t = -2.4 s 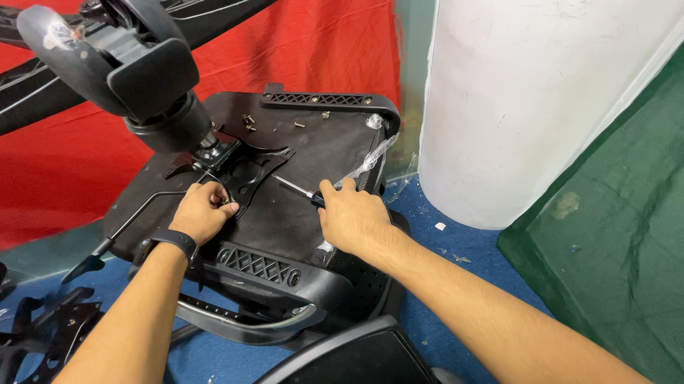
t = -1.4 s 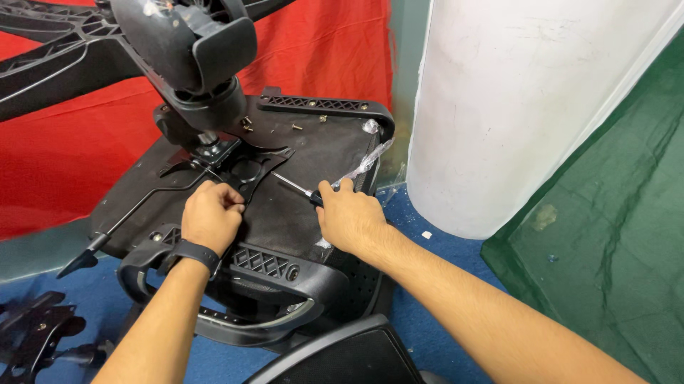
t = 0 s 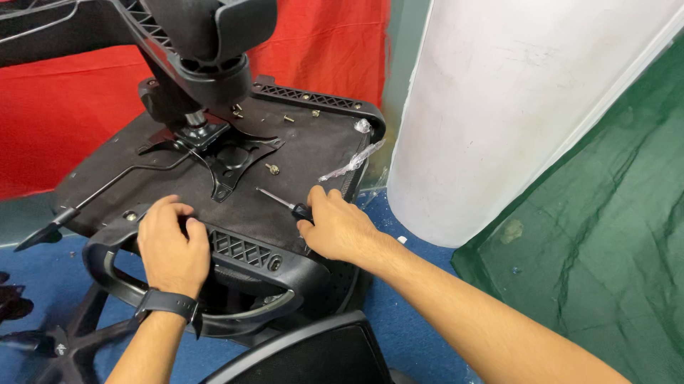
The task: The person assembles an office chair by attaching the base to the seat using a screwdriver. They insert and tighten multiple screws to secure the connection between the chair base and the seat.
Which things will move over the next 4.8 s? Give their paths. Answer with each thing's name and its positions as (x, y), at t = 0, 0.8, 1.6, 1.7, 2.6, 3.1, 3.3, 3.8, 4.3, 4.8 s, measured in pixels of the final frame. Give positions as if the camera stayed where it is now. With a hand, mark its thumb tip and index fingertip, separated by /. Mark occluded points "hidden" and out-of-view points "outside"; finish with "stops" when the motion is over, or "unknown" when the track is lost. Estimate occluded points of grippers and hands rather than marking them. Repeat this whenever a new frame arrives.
black-handled screwdriver: (293, 207) (263, 236) (193, 197) (179, 196) (148, 193) (142, 210) (142, 212) (128, 223) (130, 218) (118, 216)
black office chair with wheeled base: (224, 169) (220, 167) (201, 169) (199, 171) (199, 178) (206, 177) (207, 177) (199, 175) (200, 178) (207, 178)
metal screw with washer: (130, 217) (130, 217) (130, 217) (130, 217) (130, 217) (130, 217) (131, 229) (119, 238) (117, 246) (103, 246)
left hand: (193, 219)/(187, 211) (145, 241)/(122, 219) (179, 258)/(146, 245) (186, 258)/(150, 242) (201, 263)/(160, 236) (201, 267)/(163, 238) (202, 268)/(163, 239) (194, 268)/(158, 237) stops
right hand: (298, 225)/(314, 202) (279, 291)/(291, 230) (212, 209)/(219, 173) (186, 203)/(195, 172) (142, 193)/(148, 171) (134, 178)/(146, 164) (117, 172)/(141, 157) (78, 169)/(107, 164) (131, 188)/(98, 157) (117, 188)/(92, 161)

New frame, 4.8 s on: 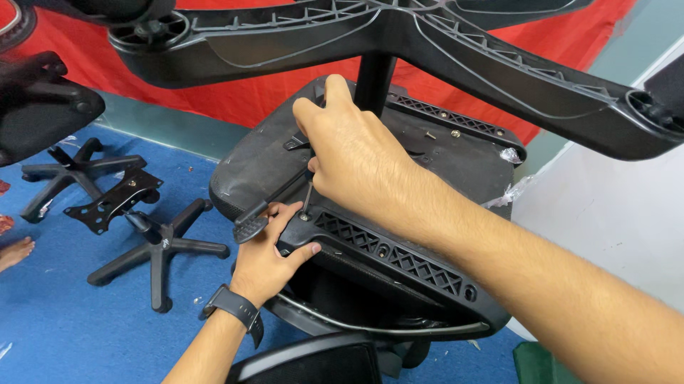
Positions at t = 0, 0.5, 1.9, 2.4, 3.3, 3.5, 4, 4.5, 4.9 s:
black-handled screwdriver: (310, 187) (304, 200) (319, 172) (307, 172) (314, 171) (315, 170) (311, 170) stops
right hand: (318, 161)/(314, 131) (283, 169)/(299, 130) (313, 142)/(332, 122) (294, 156)/(298, 142) (299, 154)/(315, 138) (299, 154)/(306, 127) (314, 171)/(301, 155) (309, 167)/(299, 149) (290, 143)/(319, 131)

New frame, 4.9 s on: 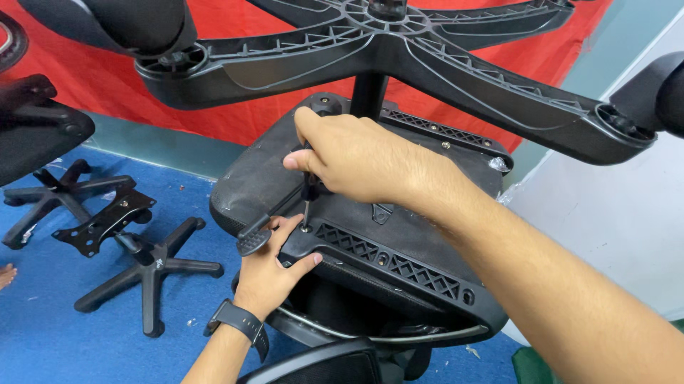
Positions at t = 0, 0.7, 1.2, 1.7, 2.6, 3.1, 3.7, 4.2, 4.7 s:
black-handled screwdriver: (310, 186) (325, 182) (314, 189) (311, 190) (311, 184) (303, 187) (296, 184) (304, 180) (306, 183)
right hand: (291, 159)/(318, 147) (316, 150)/(343, 134) (293, 161)/(315, 131) (305, 179)/(306, 141) (294, 159)/(314, 137) (284, 173)/(286, 145) (287, 178)/(275, 160) (289, 163)/(293, 151) (296, 172)/(297, 154)

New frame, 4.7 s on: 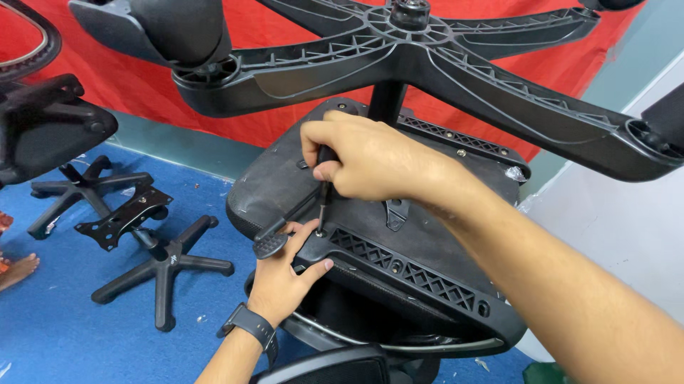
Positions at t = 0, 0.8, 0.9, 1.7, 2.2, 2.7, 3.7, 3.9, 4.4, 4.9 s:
black-handled screwdriver: (325, 189) (324, 191) (327, 186) (325, 189) (325, 196) (335, 187) (330, 191) (322, 200) (317, 207) (323, 195)
left hand: (331, 267)/(316, 225) (328, 267)/(314, 224) (328, 267)/(314, 224) (328, 266)/(313, 223) (324, 265)/(312, 222) (317, 265)/(310, 223) stops
right hand: (315, 178)/(316, 160) (303, 167)/(325, 130) (306, 157)/(346, 127) (307, 158)/(328, 138) (303, 163)/(338, 138) (332, 178)/(330, 146) (325, 185)/(314, 164) (302, 172)/(331, 140) (296, 176)/(325, 148) (306, 167)/(326, 143)

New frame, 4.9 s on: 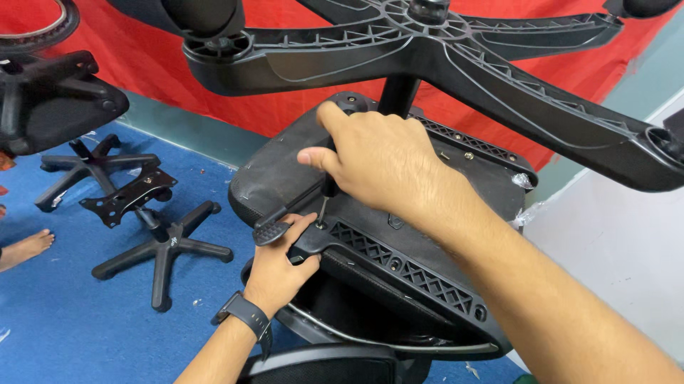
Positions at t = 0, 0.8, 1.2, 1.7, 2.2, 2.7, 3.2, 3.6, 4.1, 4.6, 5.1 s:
black-handled screwdriver: (328, 187) (332, 187) (331, 190) (344, 186) (335, 181) (326, 187) (329, 182) (334, 185) (343, 186) (332, 184) (327, 204)
right hand: (313, 157)/(335, 134) (321, 170)/(331, 159) (330, 169)/(340, 150) (333, 154)/(364, 141) (335, 176)/(322, 143) (312, 181)/(315, 153) (326, 187)/(315, 161) (326, 167)/(332, 152) (334, 151)/(364, 133) (319, 160)/(347, 127) (311, 173)/(332, 134)

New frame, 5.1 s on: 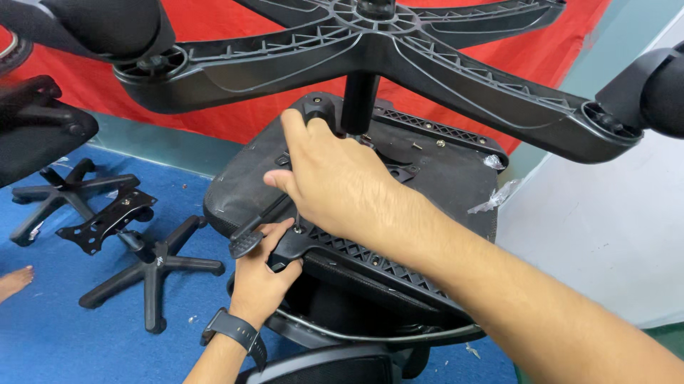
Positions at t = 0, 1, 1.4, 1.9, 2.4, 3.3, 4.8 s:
black-handled screwdriver: (297, 211) (299, 191) (305, 189) (310, 186) (316, 184) (298, 192) (288, 202)
right hand: (277, 182)/(295, 142) (294, 177)/(294, 176) (283, 162)/(311, 140) (293, 157)/(327, 126) (317, 174)/(319, 148) (288, 180)/(293, 155) (256, 173)/(282, 138)

